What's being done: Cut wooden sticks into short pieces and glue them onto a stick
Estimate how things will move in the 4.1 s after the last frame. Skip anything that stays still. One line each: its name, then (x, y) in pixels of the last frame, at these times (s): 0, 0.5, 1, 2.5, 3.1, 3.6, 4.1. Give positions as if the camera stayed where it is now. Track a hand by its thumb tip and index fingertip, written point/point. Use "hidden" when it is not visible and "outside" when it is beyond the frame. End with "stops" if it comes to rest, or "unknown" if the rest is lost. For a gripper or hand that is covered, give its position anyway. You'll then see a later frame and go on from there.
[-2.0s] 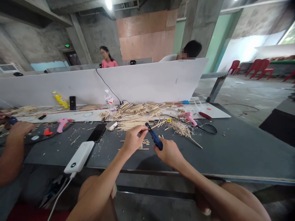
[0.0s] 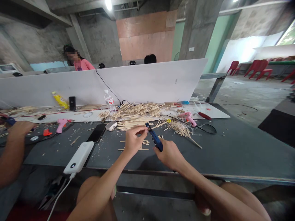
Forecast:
blue cutting pliers: (156, 139) (156, 138) (156, 138) (158, 136) (184, 129) (239, 129) (245, 142)
small panel of glued sticks: (140, 146) (140, 146) (140, 146) (140, 146) (140, 146) (140, 144) (133, 144)
left hand: (147, 131)/(149, 130) (147, 131)/(150, 128) (148, 130)/(150, 129) (147, 130)/(148, 129) (146, 144)/(149, 146) (144, 147)/(146, 136) (134, 147)/(137, 137)
right hand: (156, 147)/(157, 148) (157, 147)/(157, 147) (157, 147)/(157, 147) (157, 144)/(157, 144) (178, 135)/(181, 138) (225, 132)/(232, 137) (233, 141)/(249, 146)

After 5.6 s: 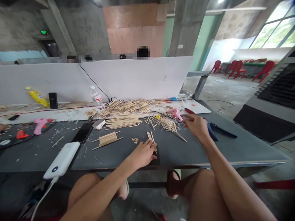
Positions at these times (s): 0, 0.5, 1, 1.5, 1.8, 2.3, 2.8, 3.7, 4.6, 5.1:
pink hot glue gun: (176, 114) (176, 114) (176, 114) (176, 114) (176, 114) (176, 114) (176, 114) (176, 114) (183, 111) (183, 114)
wooden base stick: hidden (148, 142) (146, 141) (150, 145) (152, 149) (149, 150) (146, 140) (145, 138) (141, 135) (141, 134)
thin wooden stick: hidden (143, 143) (141, 141) (148, 146) (149, 150) (146, 151) (145, 148) (144, 145) stops
left hand: (156, 156)/(157, 146) (148, 153)/(150, 149) (150, 155)/(153, 150) (135, 142)/(135, 136) (137, 140)/(137, 139) (138, 136)/(138, 140) (148, 145)/(150, 142) (144, 145)/(145, 141) (142, 141)/(143, 138) (142, 139)/(144, 140)

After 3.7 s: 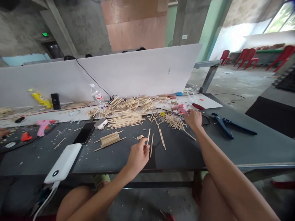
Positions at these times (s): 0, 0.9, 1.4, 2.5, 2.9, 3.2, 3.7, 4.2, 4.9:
pink hot glue gun: (182, 109) (190, 106) (190, 110) (174, 132) (173, 138) (172, 138) stops
wooden base stick: (148, 138) (143, 136) (143, 135) (139, 134) (146, 135) (148, 136) stops
left hand: (148, 146)/(149, 141) (144, 142)/(146, 139) (145, 140)/(147, 140) (142, 136)/(142, 138) (149, 139)/(149, 139) (151, 141)/(151, 140) stops
right hand: (185, 113)/(188, 111) (192, 110)/(188, 113) (186, 116)/(188, 120) (165, 135)/(166, 136) (164, 139)/(161, 133) (165, 139)/(160, 132) (166, 139)/(161, 131) stops

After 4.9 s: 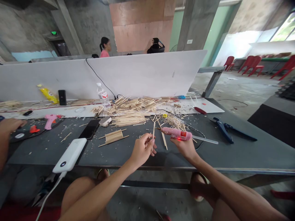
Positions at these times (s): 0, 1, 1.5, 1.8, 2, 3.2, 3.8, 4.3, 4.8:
pink hot glue gun: (179, 134) (187, 118) (188, 115) (185, 113) (182, 116) stops
wooden base stick: (153, 135) (153, 135) (144, 130) (138, 128) (132, 126) (145, 133) (151, 135) stops
short wooden piece: hidden hidden hidden hidden hidden (159, 125) (154, 129) stops
left hand: (156, 139)/(156, 139) (156, 138)/(156, 141) (147, 132)/(147, 133) (140, 128)/(140, 129) (134, 125)/(134, 126) (148, 136)/(148, 133) (154, 141)/(154, 138) (153, 142)/(154, 139) (152, 144)/(155, 139)

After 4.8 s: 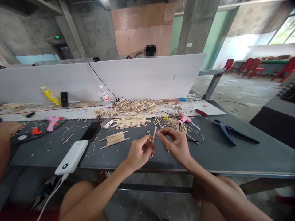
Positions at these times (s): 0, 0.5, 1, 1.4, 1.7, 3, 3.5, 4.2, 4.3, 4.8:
left hand: (154, 146)/(157, 141) (154, 144)/(156, 140) (154, 143)/(155, 139) (155, 146)/(157, 141) (154, 146)/(157, 140) (154, 146)/(156, 141) (153, 146)/(156, 142) (153, 140)/(154, 138) (153, 141)/(154, 138) (154, 144)/(155, 141)

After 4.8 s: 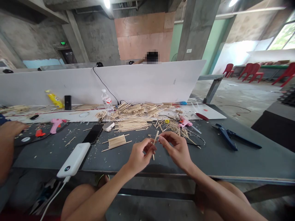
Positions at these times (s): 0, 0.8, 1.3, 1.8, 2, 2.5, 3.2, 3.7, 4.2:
pink hot glue gun: (185, 122) (185, 122) (185, 122) (185, 122) (185, 122) (187, 122) (190, 119) (191, 119) (184, 128)
wooden base stick: (155, 141) (151, 139) (151, 138) (135, 132) (138, 132) (145, 134) (146, 135) (146, 135) (149, 136)
short wooden piece: (159, 136) (164, 133) (161, 134) hidden hidden hidden hidden hidden hidden
left hand: (156, 147)/(157, 144) (153, 143)/(154, 140) (153, 143)/(154, 140) (138, 130)/(137, 129) (141, 133)/(140, 131) (148, 136)/(147, 135) (148, 137)/(148, 136) (149, 136)/(148, 136) (152, 137)/(152, 141)
right hand: (161, 138)/(159, 138) (166, 133)/(164, 133) (163, 136)/(161, 136) (167, 132)/(165, 134) (184, 127)/(185, 131) (181, 123)/(188, 129) (186, 121)/(191, 123) (186, 125)/(190, 124) (177, 136)/(178, 134)

